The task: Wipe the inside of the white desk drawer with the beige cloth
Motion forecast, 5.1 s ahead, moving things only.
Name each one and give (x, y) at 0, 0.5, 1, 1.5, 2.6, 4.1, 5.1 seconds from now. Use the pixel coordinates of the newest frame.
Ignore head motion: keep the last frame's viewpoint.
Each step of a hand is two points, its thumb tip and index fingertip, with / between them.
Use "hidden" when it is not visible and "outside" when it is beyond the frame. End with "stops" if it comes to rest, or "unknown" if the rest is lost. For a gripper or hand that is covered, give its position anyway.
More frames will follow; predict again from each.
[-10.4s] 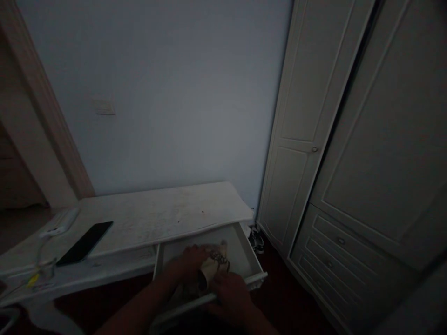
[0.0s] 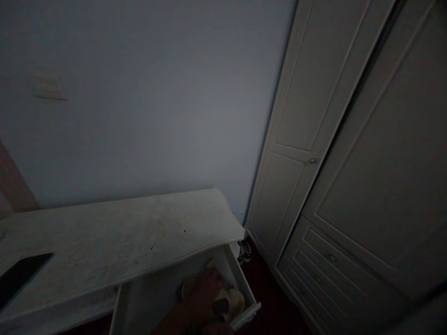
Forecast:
beige cloth: (220, 298) (171, 312) (179, 317) (181, 314) (175, 305) (175, 305) (163, 305)
left hand: (223, 323)/(226, 290) (169, 323)/(180, 298) outside/(189, 295) outside/(188, 296) (176, 320)/(181, 286) (177, 319)/(179, 287) outside/(163, 318)

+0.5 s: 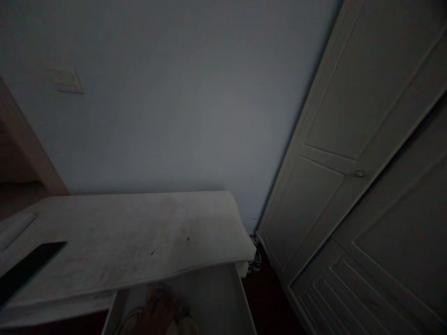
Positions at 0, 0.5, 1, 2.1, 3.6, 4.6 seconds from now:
beige cloth: (168, 321) (172, 334) (174, 332) (169, 319) (169, 319) (155, 321)
left hand: (163, 334)/(178, 306) outside/(186, 310) outside/(184, 312) outside/(179, 298) outside/(176, 300) outside/(155, 332)

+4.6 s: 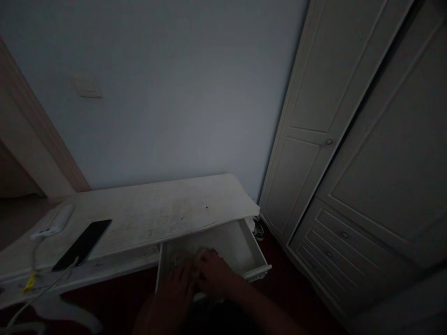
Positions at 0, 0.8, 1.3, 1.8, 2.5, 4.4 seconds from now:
beige cloth: (196, 261) (222, 255) (198, 258) (204, 265) (217, 260) (205, 261)
right hand: (192, 286)/(190, 268) (234, 268)/(225, 246) (201, 270)/(189, 254) (211, 276)/(199, 269) (230, 273)/(217, 253) (207, 276)/(200, 278)

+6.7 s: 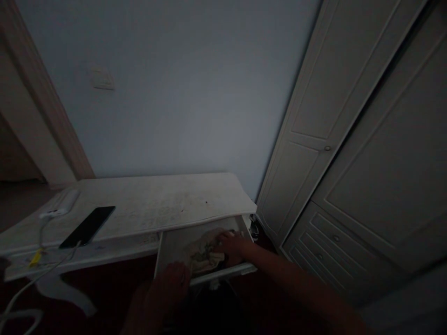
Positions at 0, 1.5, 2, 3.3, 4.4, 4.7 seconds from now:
beige cloth: (208, 252) (205, 251) (193, 251) (184, 242) (231, 266) (193, 275)
left hand: (179, 277)/(187, 275) (183, 276)/(187, 275) (184, 273)/(185, 277) (187, 273)/(190, 275) (187, 271)/(188, 275) (175, 280)/(179, 269)
right hand: (226, 265)/(210, 254) (216, 265)/(207, 249) (187, 269)/(176, 262) (175, 261)/(167, 254) (234, 271)/(222, 256) (187, 287)/(186, 269)

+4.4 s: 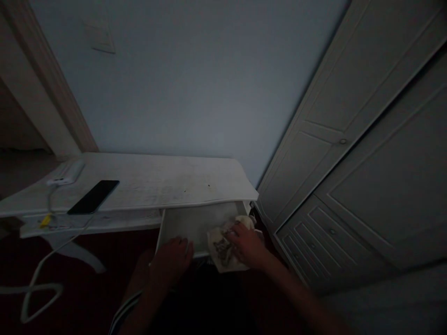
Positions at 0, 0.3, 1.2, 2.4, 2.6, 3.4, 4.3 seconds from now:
beige cloth: (229, 245) (193, 250) (191, 246) (250, 246) (253, 250) (245, 253) (205, 276)
left hand: (187, 245)/(188, 249) (176, 252)/(180, 243) (173, 253)/(178, 255) (169, 251)/(180, 249) stops
right hand: (232, 250)/(221, 235) (187, 259)/(186, 243) (181, 266)/(184, 257) (244, 262)/(243, 251) (244, 262)/(244, 250) (234, 272)/(235, 260) (200, 297)/(200, 282)

